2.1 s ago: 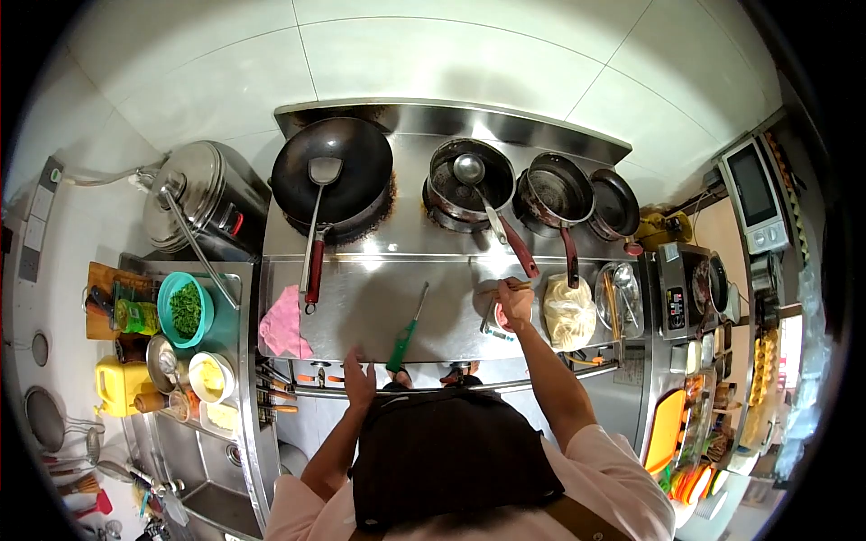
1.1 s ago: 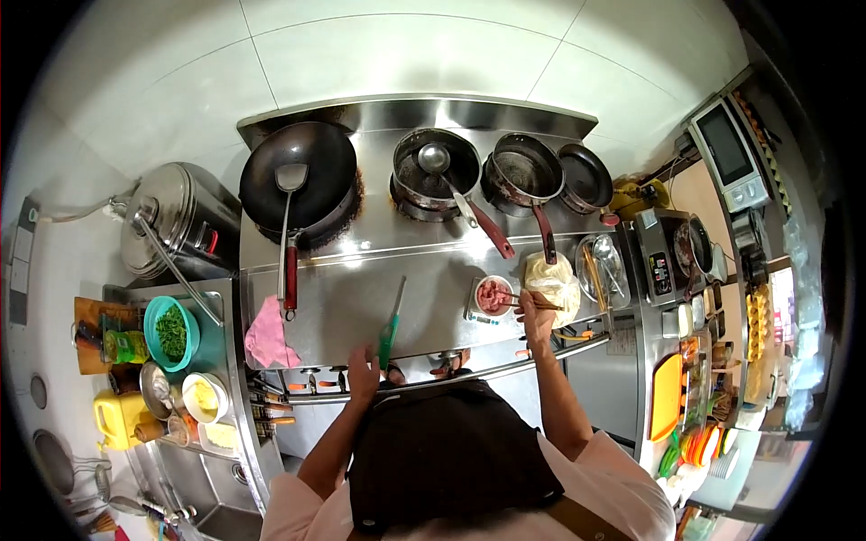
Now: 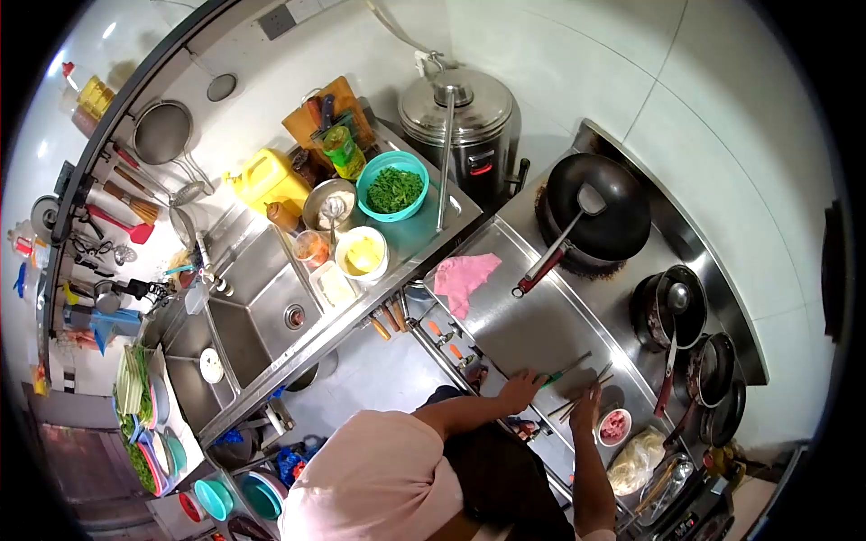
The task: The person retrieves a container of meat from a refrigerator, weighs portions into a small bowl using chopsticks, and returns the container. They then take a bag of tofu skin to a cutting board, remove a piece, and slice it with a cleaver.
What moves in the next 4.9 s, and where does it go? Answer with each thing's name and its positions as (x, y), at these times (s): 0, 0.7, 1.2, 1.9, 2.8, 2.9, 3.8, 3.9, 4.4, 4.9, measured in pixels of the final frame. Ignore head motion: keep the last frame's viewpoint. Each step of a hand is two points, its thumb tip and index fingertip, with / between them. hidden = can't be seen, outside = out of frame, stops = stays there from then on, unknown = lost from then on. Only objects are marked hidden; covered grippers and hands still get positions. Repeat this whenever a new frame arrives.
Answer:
clear plastic bag of tofu skin: (636, 461) (636, 461) (636, 458) (554, 506) outside outside outside outside outside outside
left hand: (527, 394)/(545, 375) (549, 408)/(563, 390) (534, 467)/(544, 449) (428, 533)/(417, 524) outside outside outside outside outside outside
right hand: (582, 402)/(586, 383) (620, 500)/(618, 500) (638, 465)/(650, 462) (567, 512)/(571, 504) outside outside outside outside outside outside

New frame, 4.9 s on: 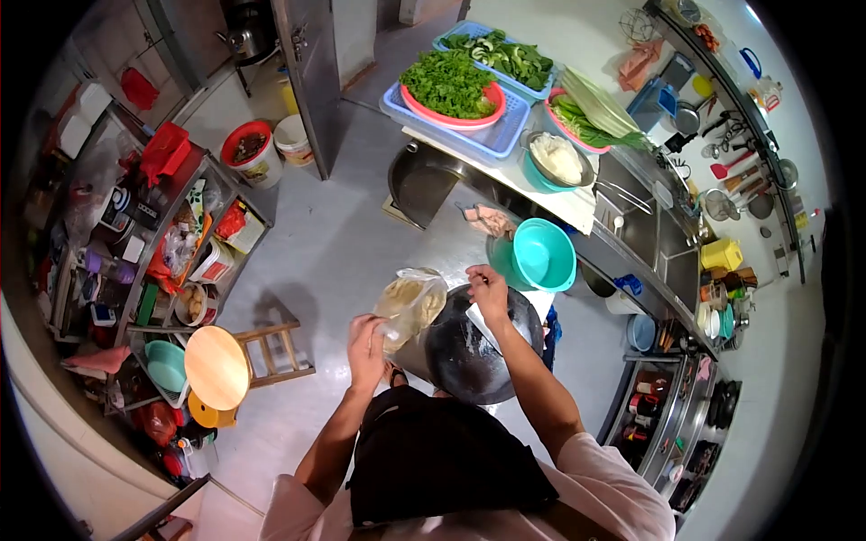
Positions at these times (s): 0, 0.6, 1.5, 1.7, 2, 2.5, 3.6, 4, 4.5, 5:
pale strip of tofu skin: hidden hidden hidden (399, 329) (426, 312) (512, 286) (604, 302) (582, 303) (581, 311) (591, 289)
left hand: (380, 333)/(384, 324) (377, 347)/(379, 341) (381, 373)/(372, 339) (376, 372)/(367, 340) (380, 366)/(374, 336) (388, 362)/(385, 335) (613, 293)/(608, 287) (600, 295)/(597, 282) (590, 304)/(586, 286) (594, 274)/(591, 255)
right hand: (471, 278)/(466, 276) (421, 330)/(418, 312) (388, 342)/(396, 334) (402, 328)/(403, 326) (446, 296)/(456, 301) (570, 275)/(558, 270) (624, 309)/(611, 302) (579, 315)/(576, 291) (592, 296)/(589, 279) (530, 360)/(537, 348)

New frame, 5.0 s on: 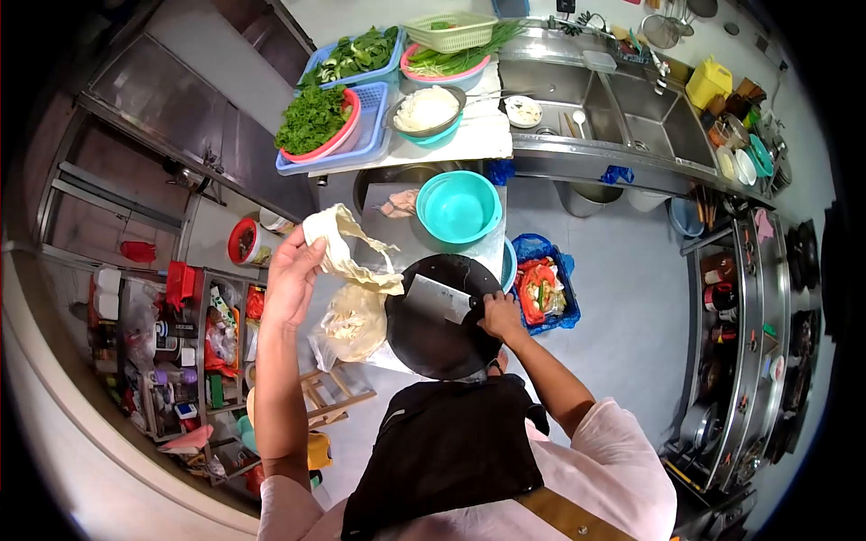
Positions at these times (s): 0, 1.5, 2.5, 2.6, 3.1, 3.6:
pale strip of tofu skin: (348, 249) (437, 300) (422, 308) (423, 308) (425, 303) (437, 300)
steel cleaver with black handle: (448, 302) (517, 292) (513, 315) (516, 316) (521, 316) (512, 318)
left hand: (322, 239)/(329, 221) (406, 332)/(410, 323) (451, 310)/(450, 298) (451, 313)/(450, 306) (466, 270)/(464, 265) (410, 322)/(403, 310)
right hand: (481, 318)/(486, 302) (543, 340)/(548, 333) (538, 354)/(546, 347) (540, 356)/(548, 351) (542, 358)/(549, 354) (533, 363)/(540, 357)

